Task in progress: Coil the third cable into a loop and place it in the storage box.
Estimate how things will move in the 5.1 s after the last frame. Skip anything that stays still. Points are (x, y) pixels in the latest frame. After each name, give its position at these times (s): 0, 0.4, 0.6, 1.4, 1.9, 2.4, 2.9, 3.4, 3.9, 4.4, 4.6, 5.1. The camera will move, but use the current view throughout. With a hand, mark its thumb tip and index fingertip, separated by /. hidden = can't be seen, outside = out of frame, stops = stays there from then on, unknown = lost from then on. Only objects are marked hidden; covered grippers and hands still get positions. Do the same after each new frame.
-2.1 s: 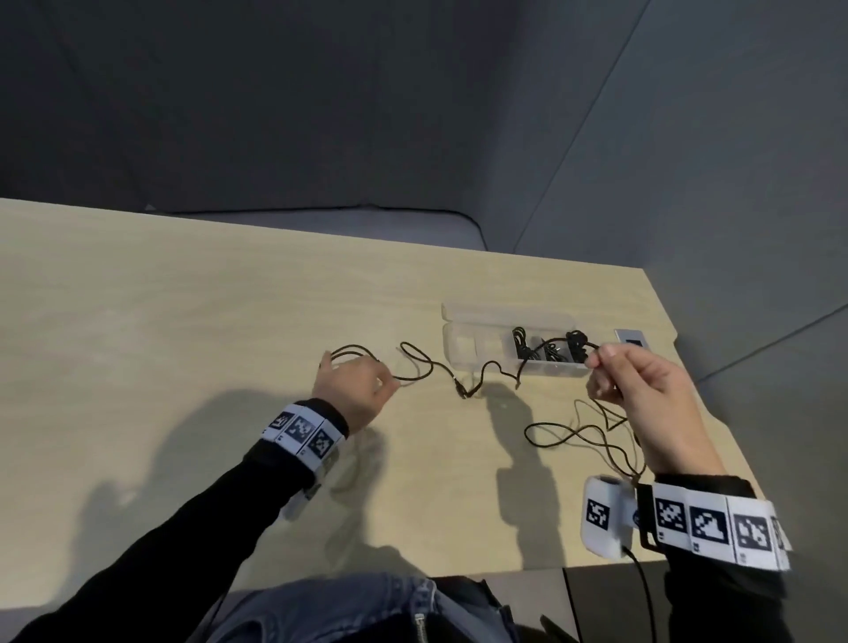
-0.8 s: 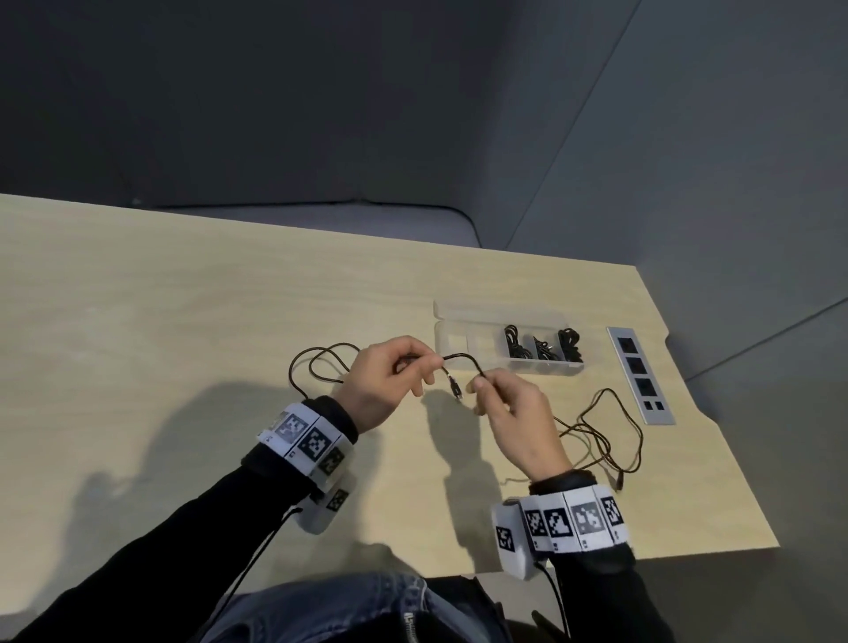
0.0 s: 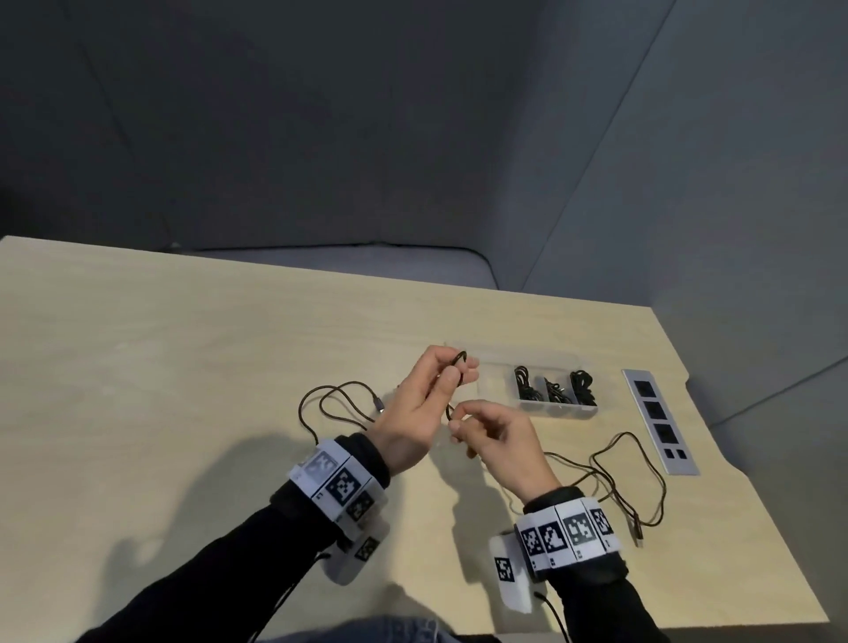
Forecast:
thin black USB cable: (550, 456) (592, 470) (597, 469) (493, 416) (464, 388) (428, 401) (460, 402) (438, 367) (401, 449) (450, 385) (422, 375) (404, 367)
left hand: (455, 369)/(468, 368) (457, 349)/(482, 355) (453, 337)/(481, 346) (470, 443)/(451, 473) (408, 354)/(433, 367) (422, 343)/(448, 350) (446, 401)/(440, 430) (407, 343)/(424, 369) (392, 336)/(408, 344) (451, 395)/(444, 418) (419, 353)/(435, 376) (424, 359)/(419, 370)
right hand: (450, 423)/(449, 421) (475, 440)/(477, 441) (485, 451)/(482, 458) (500, 409)/(507, 408) (480, 413)/(475, 402) (430, 416)/(421, 432) (468, 397)/(465, 408) (469, 402)/(467, 397) (418, 453)/(416, 462) (477, 384)/(485, 387) (464, 405)/(472, 408) (434, 447)/(439, 469)

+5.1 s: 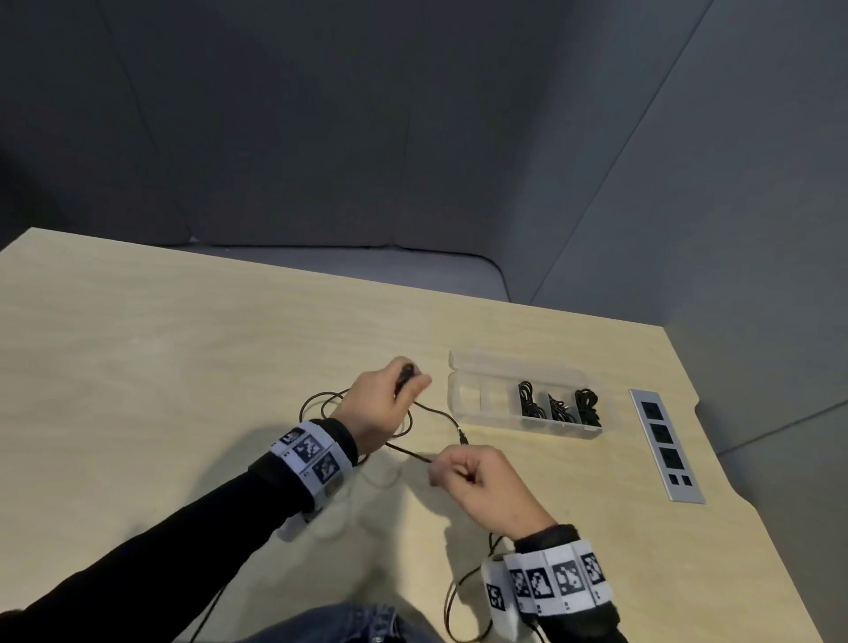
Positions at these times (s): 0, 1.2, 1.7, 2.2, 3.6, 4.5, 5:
thin black USB cable: (404, 381) (393, 377) (401, 422) (387, 403) (440, 454) (429, 417) (443, 421)
left hand: (425, 373)/(420, 384) (412, 369)/(406, 383) (423, 426)/(417, 447) (395, 361)/(411, 379) (447, 415)/(436, 464) (438, 380)/(426, 430) (442, 393)/(453, 402)
right hand: (430, 463)/(434, 486) (449, 457)/(453, 477) (453, 420)/(452, 414) (434, 439)/(425, 452) (440, 442)/(430, 433) (485, 404)/(474, 392) (430, 429)/(421, 396)

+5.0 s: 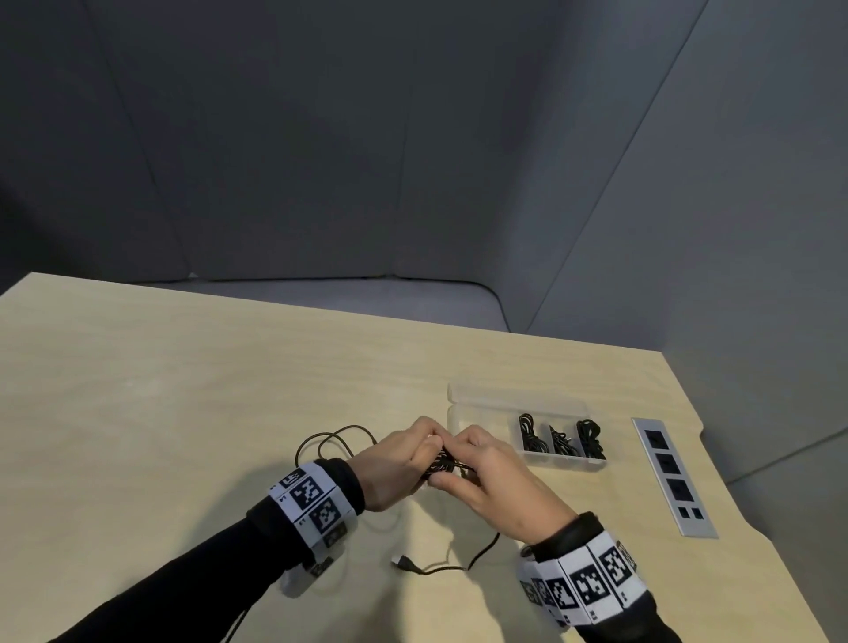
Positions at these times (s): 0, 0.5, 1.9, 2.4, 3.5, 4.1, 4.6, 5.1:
thin black USB cable: (443, 463) (441, 482) (445, 439) (423, 473) (449, 477) (463, 446) (491, 537) (489, 481)
left hand: (440, 433)/(452, 442) (448, 448)/(464, 418) (427, 445)/(414, 446) (396, 466)/(404, 458) (413, 480)/(417, 474) (453, 444)/(443, 438) (475, 526)/(475, 508) (479, 489)/(470, 485)
right hand: (429, 472)/(419, 437) (443, 469)/(436, 484) (431, 469)/(417, 462) (440, 512)/(416, 501) (460, 474)/(442, 467) (472, 496)/(456, 489) (479, 518)/(487, 502) (507, 482)/(486, 475)

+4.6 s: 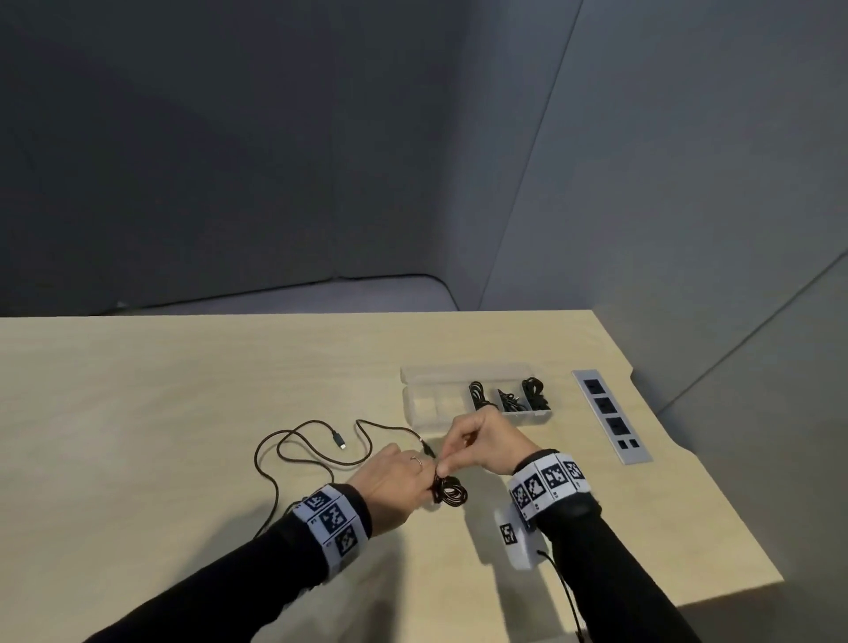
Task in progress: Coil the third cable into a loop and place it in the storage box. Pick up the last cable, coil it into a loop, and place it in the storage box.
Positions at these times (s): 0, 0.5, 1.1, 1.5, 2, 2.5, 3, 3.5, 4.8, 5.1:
thin black USB cable: (448, 491) (440, 439) (426, 420) (481, 376) (447, 398) stops
thicker black USB cable: (322, 449) (322, 449) (322, 449) (322, 449) (322, 449) (322, 449) (322, 449) (313, 425) (321, 463) (313, 447)
left hand: (435, 487)/(434, 471) (433, 452)/(426, 451) (403, 453)/(400, 453) (347, 508)/(353, 502) (327, 524)/(335, 518) (326, 534)/(328, 538) (323, 529)/(326, 533) (333, 488)/(349, 488) (393, 436)/(392, 430) (366, 369)/(370, 371)
right hand: (435, 476)/(439, 458) (457, 440)/(439, 437) (419, 439)/(420, 418) (480, 385)/(488, 372) (449, 400)/(462, 396) (449, 403)/(454, 404) (399, 473)/(391, 445) (439, 442)/(425, 436) (401, 422)/(387, 424) (404, 418)/(389, 433)

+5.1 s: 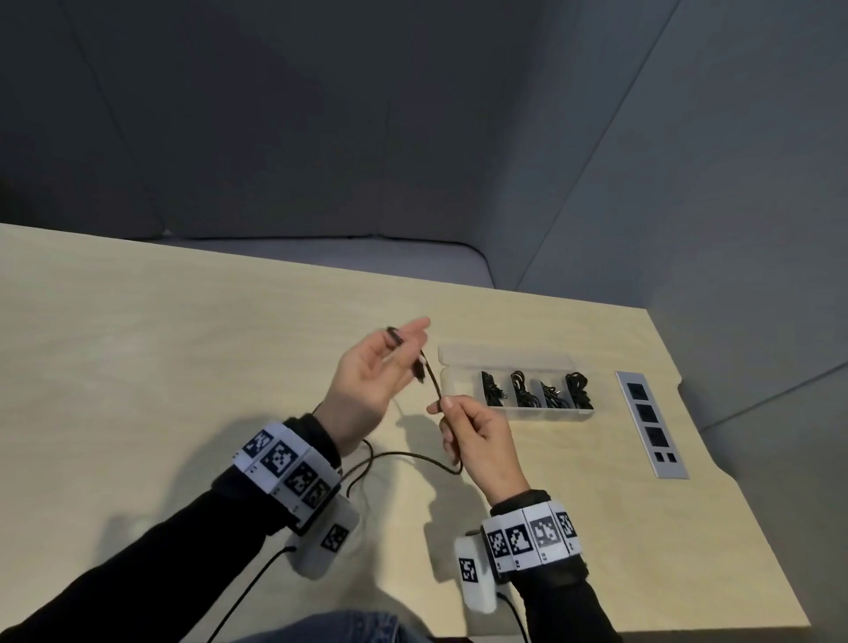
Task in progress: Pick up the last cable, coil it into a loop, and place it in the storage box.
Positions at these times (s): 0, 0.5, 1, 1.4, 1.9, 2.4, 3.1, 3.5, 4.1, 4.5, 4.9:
thicker black USB cable: (411, 455) (421, 470) (423, 477) (413, 484) (409, 493) (406, 498) (407, 497) (370, 467) (374, 494) (408, 477) (426, 466)
left hand: (422, 345)/(424, 346) (378, 352)/(401, 350) (398, 355)/(418, 353) (376, 323)/(399, 346) (363, 319)/(381, 334) (342, 313)/(386, 337) (362, 318)/(379, 315) (403, 350)/(414, 346) (421, 373)/(425, 356) (399, 353)/(423, 378) (390, 367)/(408, 382)
right hand: (448, 398)/(430, 411) (452, 401)/(452, 383) (460, 386)/(444, 386) (424, 410)/(413, 414) (423, 419)/(411, 425) (411, 438)/(401, 448) (419, 425)/(412, 430) (417, 378)/(396, 404) (391, 402)/(372, 406) (395, 392)/(378, 396) (430, 415)/(415, 422)

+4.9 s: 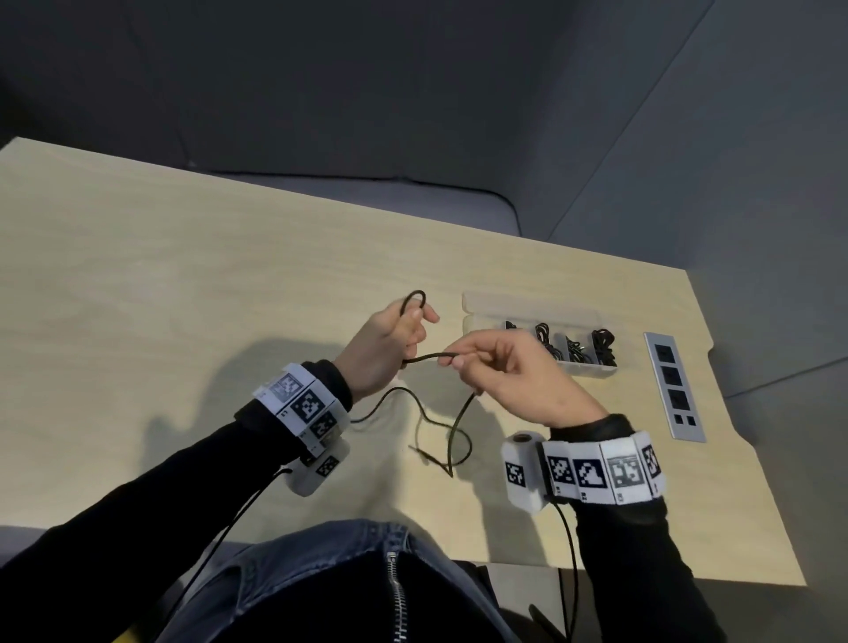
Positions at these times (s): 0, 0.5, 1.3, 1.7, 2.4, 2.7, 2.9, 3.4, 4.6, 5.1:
thicker black USB cable: (448, 404) (460, 399) (413, 338) (439, 368) (417, 316) (404, 328) (401, 323) (446, 352) (452, 365) (452, 374)
left hand: (417, 305)/(434, 321) (449, 344)/(436, 374) (405, 289)/(415, 294) (444, 340)/(444, 368) (395, 277)/(407, 299) (401, 274)/(408, 290) (411, 298)/(415, 294) (468, 363)/(448, 388) (469, 363)/(466, 390) (460, 376)/(456, 397)
right hand: (456, 355)/(440, 360) (453, 326)/(467, 338) (431, 366)/(432, 356) (453, 355)/(456, 359) (479, 368)/(470, 373) (435, 382)/(426, 401) (445, 388)/(433, 392) (474, 351)/(492, 357) (464, 362)/(475, 347) (462, 370)/(452, 357)

